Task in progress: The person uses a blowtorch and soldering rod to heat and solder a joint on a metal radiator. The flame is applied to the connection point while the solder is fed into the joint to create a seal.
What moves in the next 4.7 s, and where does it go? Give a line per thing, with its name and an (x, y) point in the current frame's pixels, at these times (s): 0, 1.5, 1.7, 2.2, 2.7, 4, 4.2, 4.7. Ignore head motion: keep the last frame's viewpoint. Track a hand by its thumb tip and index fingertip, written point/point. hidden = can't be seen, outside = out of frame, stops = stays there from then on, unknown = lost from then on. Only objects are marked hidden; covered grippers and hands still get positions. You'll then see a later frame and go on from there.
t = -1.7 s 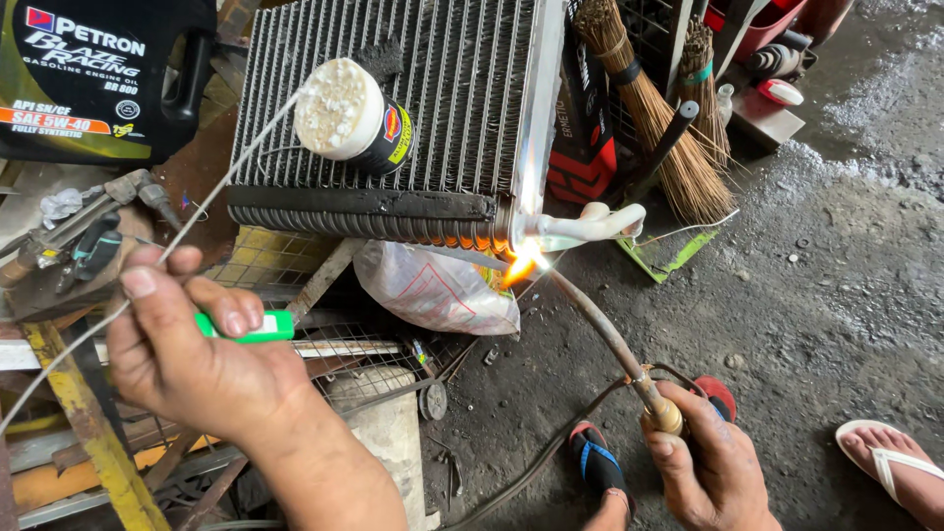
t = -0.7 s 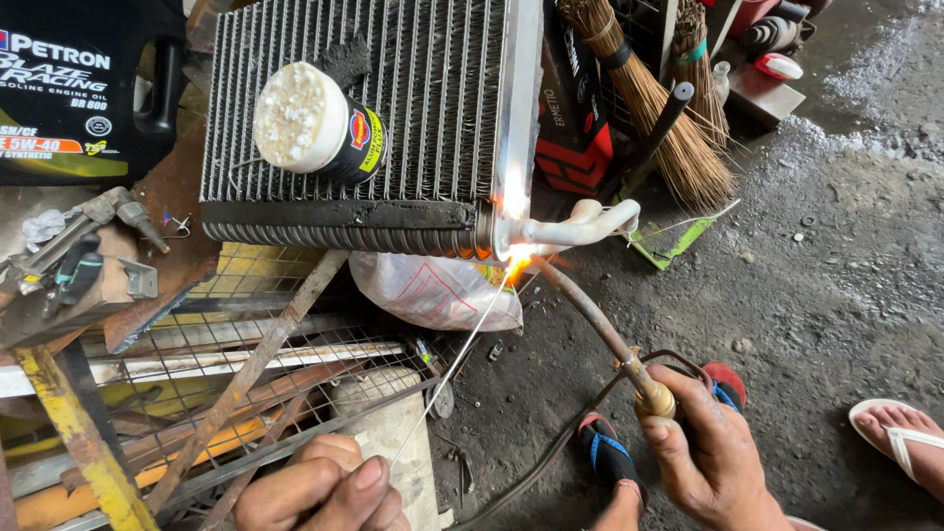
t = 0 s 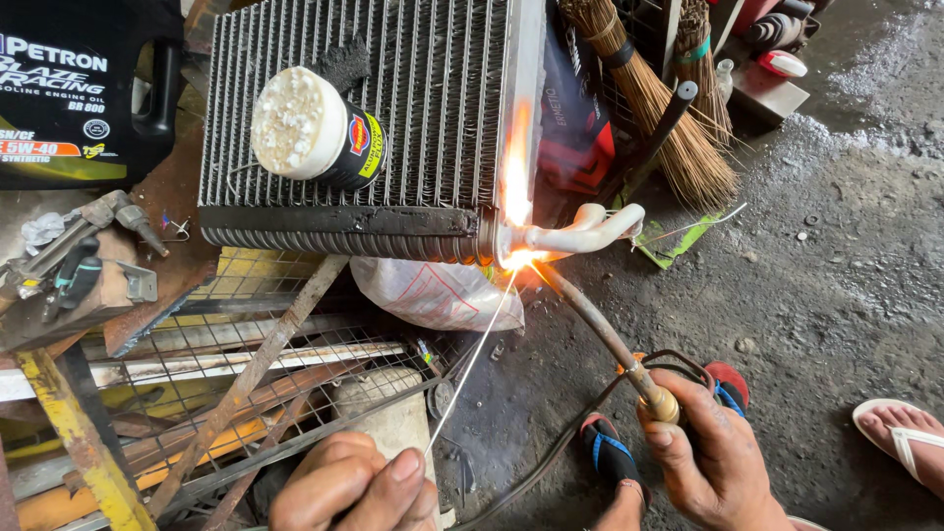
thin silver soldering rod: (468, 369) (456, 384) (459, 383) (337, 365) (173, 287) (263, 343) (443, 390) (471, 393)
green lighter: hidden (335, 451) (336, 451) (278, 470) (234, 387) (258, 448) (339, 482) (378, 462)
left hand: (429, 467)/(409, 465) (396, 478)/(369, 523) (401, 481)/(368, 524) (311, 476)/(331, 493) (105, 346)/(163, 334) (148, 458)/(197, 446) (315, 516)/outside (423, 493)/(416, 496)

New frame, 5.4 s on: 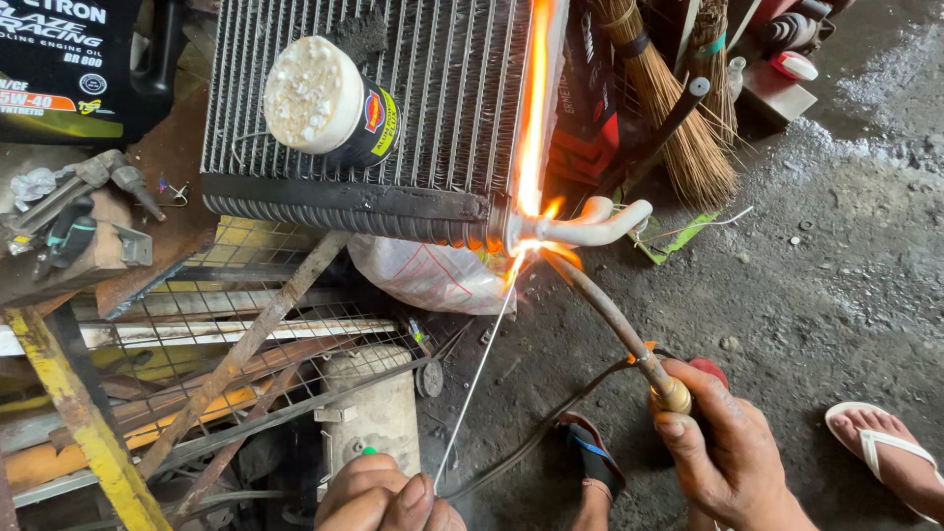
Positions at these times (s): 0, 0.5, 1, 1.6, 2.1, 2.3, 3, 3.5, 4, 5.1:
left hand: (419, 467)/(405, 509) (421, 477)/(405, 515) (414, 475)/(400, 515) (413, 474)/(401, 512) (421, 472)/(409, 497) (438, 463)/(428, 467) (437, 482)/(426, 476) (427, 479)/(424, 483) (430, 488)/(416, 494) (452, 484)/(444, 484)

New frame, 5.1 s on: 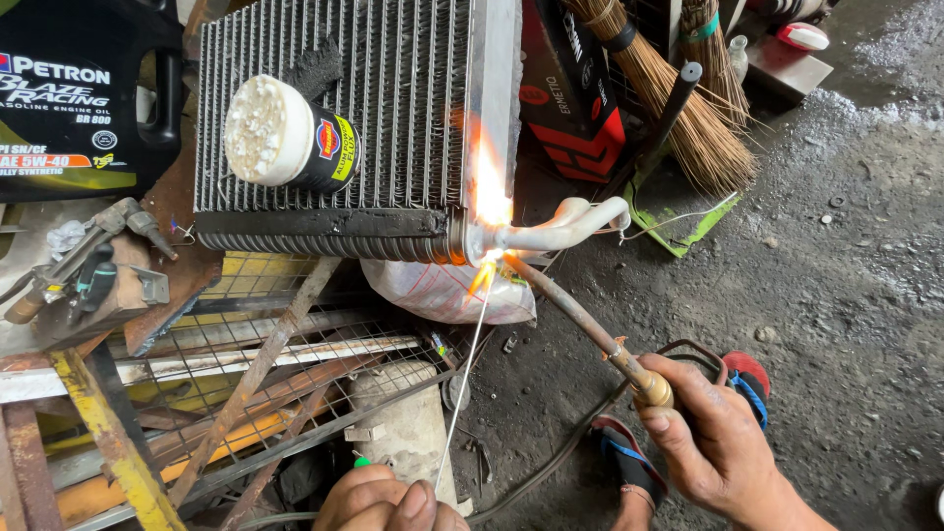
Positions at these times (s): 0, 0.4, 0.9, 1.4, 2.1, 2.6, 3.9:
thin silver soldering rod: (466, 376) (473, 368) (479, 367) (479, 367) (477, 367) (476, 374) (155, 256)
green lighter: (361, 463) (361, 461) (365, 466) (366, 466) (364, 465) (362, 470) (236, 360)
left hand: (441, 488)/(424, 487) (463, 474)/(448, 469) (472, 475)/(460, 464) (483, 489)/(463, 464) (478, 476)/(463, 460) (464, 472)/(456, 471) (82, 311)/(147, 301)

